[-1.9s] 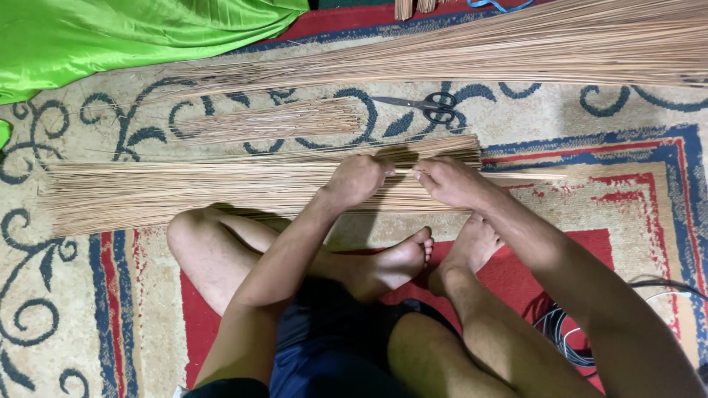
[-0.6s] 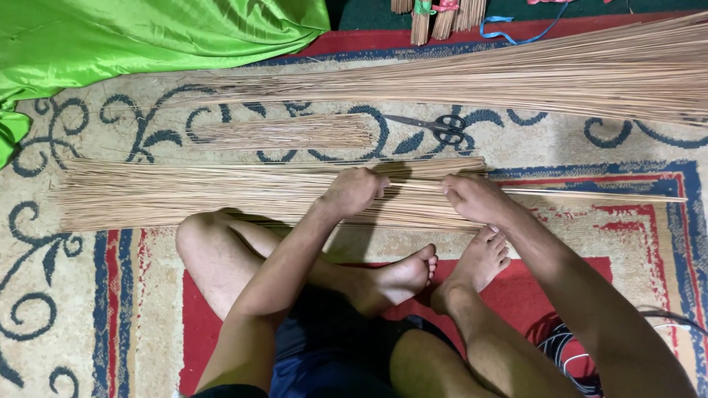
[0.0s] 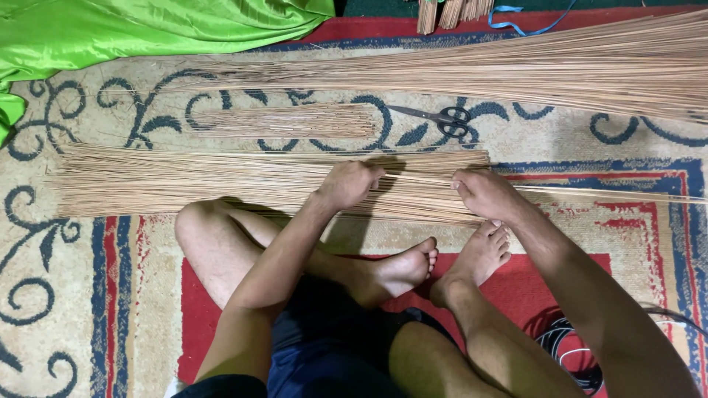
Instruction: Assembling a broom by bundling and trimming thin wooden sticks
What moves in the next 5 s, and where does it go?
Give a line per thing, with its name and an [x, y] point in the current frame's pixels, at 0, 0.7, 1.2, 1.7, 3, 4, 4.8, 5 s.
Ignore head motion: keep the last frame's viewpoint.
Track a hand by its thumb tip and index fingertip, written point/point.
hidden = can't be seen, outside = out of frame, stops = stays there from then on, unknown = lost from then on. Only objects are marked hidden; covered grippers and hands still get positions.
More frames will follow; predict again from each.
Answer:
black-handled scissors: [438, 117] [438, 117] [438, 117] [438, 117] [428, 124] [362, 126] stops
few long thin wooden sticks: [520, 188] [532, 194] [538, 209] [529, 209] [451, 184] [456, 193] stops
left hand: [369, 182]/[375, 185] [372, 183]/[377, 188] [374, 188]/[375, 190] [373, 176]/[374, 183] [341, 147]/[339, 133] [350, 145]/[344, 132] [352, 148]/[350, 135] [353, 151]/[351, 137]
right hand: [461, 188]/[455, 189] [448, 189]/[445, 191] [452, 196]/[451, 201] [397, 180]/[394, 185] [443, 136]/[450, 127] [381, 133]/[388, 127] [373, 129]/[381, 121] [370, 135]/[381, 118]

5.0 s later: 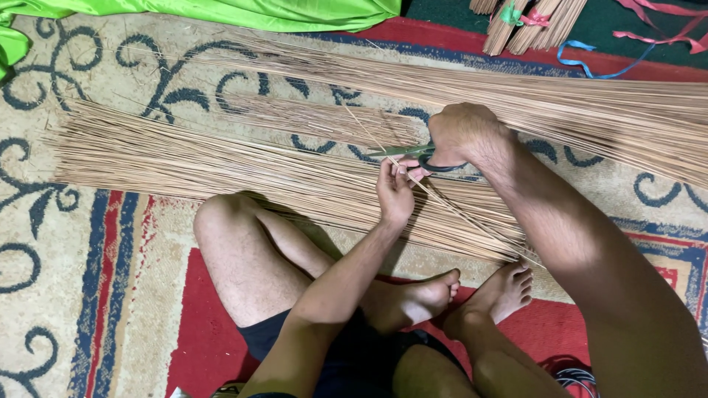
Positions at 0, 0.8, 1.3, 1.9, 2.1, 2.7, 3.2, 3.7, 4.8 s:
black-handled scissors: [418, 151] [452, 133] [471, 148] [482, 149] stops
few long thin wooden sticks: [507, 242] [514, 250] [520, 253] [546, 253] [537, 241] [536, 237] [480, 210] [409, 192] [336, 172]
left hand: [399, 169]/[401, 155] [392, 168]/[391, 155] [386, 169]/[385, 156] [345, 150]/[340, 139] [338, 151]/[333, 139] [414, 199]/[426, 194] [384, 197]/[381, 190] [371, 193]/[367, 189] [375, 182]/[377, 182]
right hand: [433, 163]/[444, 145] [467, 155]/[475, 149] [496, 154]/[497, 151] [453, 205]/[451, 214] [452, 201]/[451, 208] [449, 210]/[442, 210] [482, 223]/[477, 222] [486, 217]/[484, 215] [538, 225]/[532, 215]

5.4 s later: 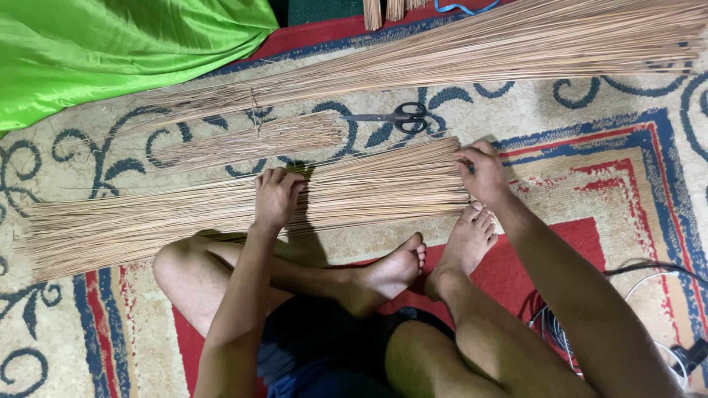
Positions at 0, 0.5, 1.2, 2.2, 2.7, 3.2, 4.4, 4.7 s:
few long thin wooden sticks: hidden hidden hidden hidden hidden [383, 104] [378, 153] [367, 156]
left hand: [302, 186]/[300, 181] [301, 185]/[300, 179] [261, 121]/[259, 121] [259, 88]/[259, 83] [255, 86]/[254, 89] [270, 139]/[268, 141] [316, 171]/[315, 172] [321, 176]/[320, 176]
right hand: [458, 165]/[454, 156] [471, 165]/[465, 155] [413, 135]/[407, 125] [304, 84]/[304, 76] [300, 86]/[296, 76] [339, 125]/[341, 124] [397, 159]/[396, 155] [407, 163]/[404, 160]

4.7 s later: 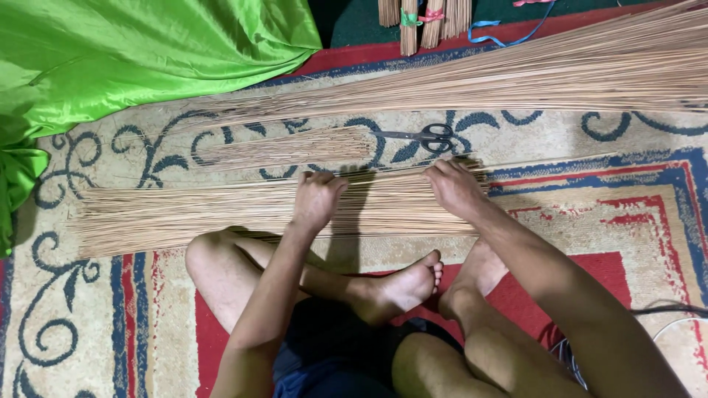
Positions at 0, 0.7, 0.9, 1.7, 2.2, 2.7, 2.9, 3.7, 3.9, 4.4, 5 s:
few long thin wooden sticks: [393, 170] [333, 187] [326, 191] [284, 186] [283, 165] [282, 165] [280, 166] [279, 141] [282, 151] [277, 170] [311, 170]
left hand: [348, 185]/[346, 185] [359, 197]/[356, 194] [387, 197]/[383, 195] [350, 185]/[349, 183] [355, 164]/[354, 163] [357, 165]/[356, 164] [354, 165]/[355, 163] [349, 148]/[354, 148] [351, 153]/[353, 156] [349, 165]/[351, 165] [375, 180]/[385, 182]
right hand: [431, 180]/[428, 177] [441, 187]/[438, 184] [413, 194]/[412, 191] [447, 176]/[444, 172] [469, 156]/[467, 148] [462, 156]/[457, 154] [461, 152]/[457, 153] [475, 147]/[473, 137] [478, 136]/[481, 127] [473, 136]/[486, 120] [407, 182]/[403, 170]

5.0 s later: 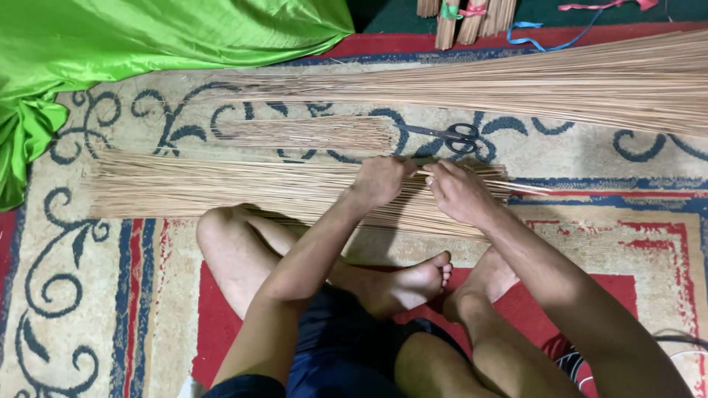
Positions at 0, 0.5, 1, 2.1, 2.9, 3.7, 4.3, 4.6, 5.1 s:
few long thin wooden sticks: [332, 160] [349, 162] [392, 172] [500, 199] [526, 207] [528, 212] [509, 199] [513, 199] [475, 195]
left hand: [396, 178]/[406, 181] [387, 175]/[392, 177] [406, 178]/[415, 181] [398, 185]/[398, 188] [402, 197]/[403, 200] [367, 184]/[373, 186] [360, 154]/[359, 139] [355, 158]/[360, 143] [355, 158]/[360, 144]
right hand: [427, 184]/[424, 171] [458, 183]/[450, 179] [436, 182]/[430, 180] [438, 191]/[436, 193] [442, 197]/[444, 203] [419, 192]/[416, 197] [412, 169]/[408, 178] [409, 167]/[409, 177] [453, 151]/[460, 137]

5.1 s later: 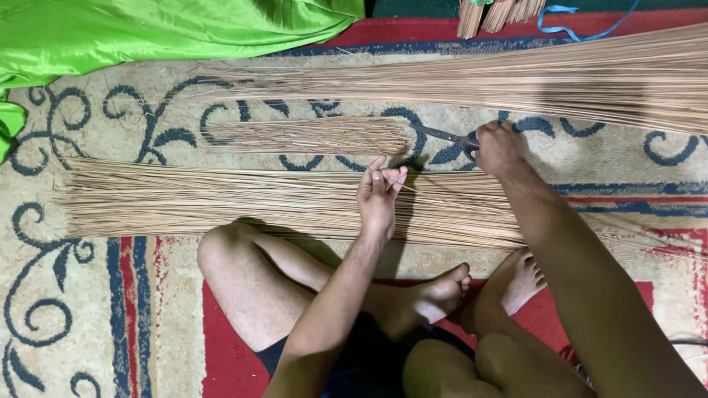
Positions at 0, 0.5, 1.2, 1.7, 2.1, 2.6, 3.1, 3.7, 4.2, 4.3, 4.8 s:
black-handled scissors: [459, 139] [455, 150] [419, 162] [408, 160] [399, 158] [402, 145] [467, 134] stops
few long thin wooden sticks: [511, 220] [529, 223] [526, 222] [518, 217] [506, 212] [507, 214] [522, 204] [553, 223] [568, 229] [567, 229] [479, 197]
left hand: [375, 174]/[380, 157] [379, 171]/[385, 153] [389, 167]/[401, 167] [387, 167]/[401, 169] [383, 167]/[394, 167] [379, 165]/[390, 156] [371, 168]/[381, 157] [331, 168]/[336, 156] [398, 192]/[397, 169] [423, 204]/[426, 189] [370, 194]/[362, 193]
right hand: [475, 157]/[483, 141] [458, 177]/[469, 156] [444, 167]/[445, 156] [432, 162]/[434, 149] [414, 165]/[423, 144] [421, 158]/[426, 140] [484, 156]/[486, 142] [450, 197]/[448, 205] [450, 205]/[444, 209] [450, 210]/[440, 213] [495, 213]/[487, 208]

